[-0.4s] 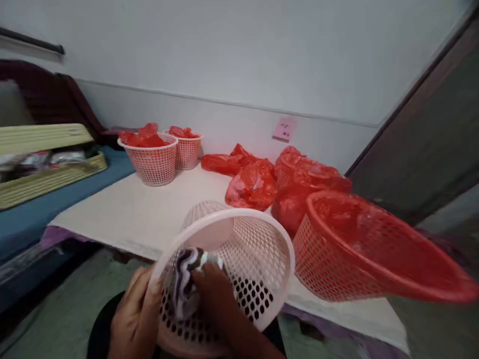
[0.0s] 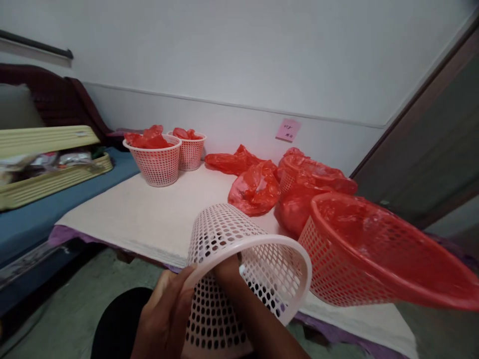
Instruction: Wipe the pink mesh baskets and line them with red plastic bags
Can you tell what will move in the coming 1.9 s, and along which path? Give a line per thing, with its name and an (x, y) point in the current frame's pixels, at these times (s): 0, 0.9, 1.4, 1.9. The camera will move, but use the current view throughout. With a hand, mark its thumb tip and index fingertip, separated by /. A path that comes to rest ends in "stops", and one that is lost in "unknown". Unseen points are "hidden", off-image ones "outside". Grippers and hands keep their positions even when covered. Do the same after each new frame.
pink mesh basket: (239, 277) (230, 264) (237, 273) (246, 271)
striped cleaning cloth: (193, 284) (191, 301) (203, 272) hidden
left hand: (186, 290)/(195, 268) (168, 261)/(168, 253) (176, 279)/(181, 261) (194, 284)/(202, 264)
right hand: (214, 250)/(210, 246) (189, 323)/(188, 305) (209, 283)/(205, 279) (221, 246)/(215, 237)

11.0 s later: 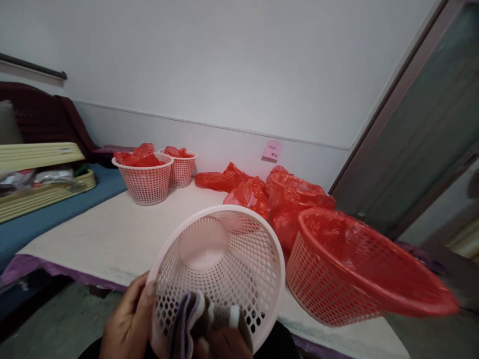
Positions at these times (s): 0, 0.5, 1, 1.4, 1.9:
pink mesh basket: (216, 274) (223, 278) (233, 283) (222, 278) (222, 265)
striped cleaning cloth: hidden (201, 315) (201, 318) (201, 322) (194, 308)

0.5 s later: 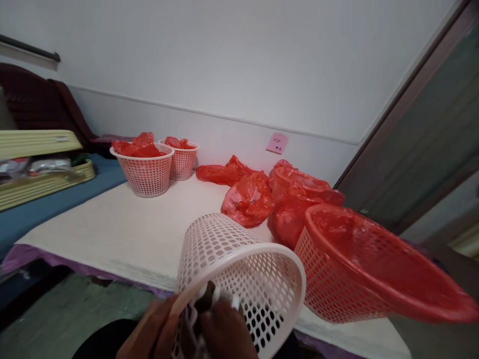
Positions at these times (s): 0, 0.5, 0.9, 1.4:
pink mesh basket: (228, 277) (239, 282) (226, 277) (227, 263)
right hand: (207, 323)/(203, 323) (211, 258)/(207, 254) (203, 346)/(207, 341) (196, 322)/(194, 326)

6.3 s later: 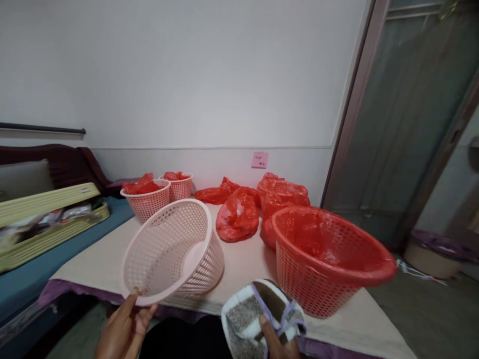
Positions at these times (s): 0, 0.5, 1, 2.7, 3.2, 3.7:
pink mesh basket: (174, 252) (182, 255) (186, 254) hidden (172, 283) (168, 284)
striped cleaning cloth: (258, 316) (232, 286) (217, 273) (222, 262) (230, 266) (205, 277)
left hand: (142, 291)/(144, 285) (159, 299)/(162, 291) (164, 297)/(164, 290) unknown
right hand: (266, 311)/(263, 305) (220, 304)/(222, 286) (225, 309)/(213, 292) (217, 286)/(216, 267) (224, 283)/(222, 262) (205, 302)/(201, 277)

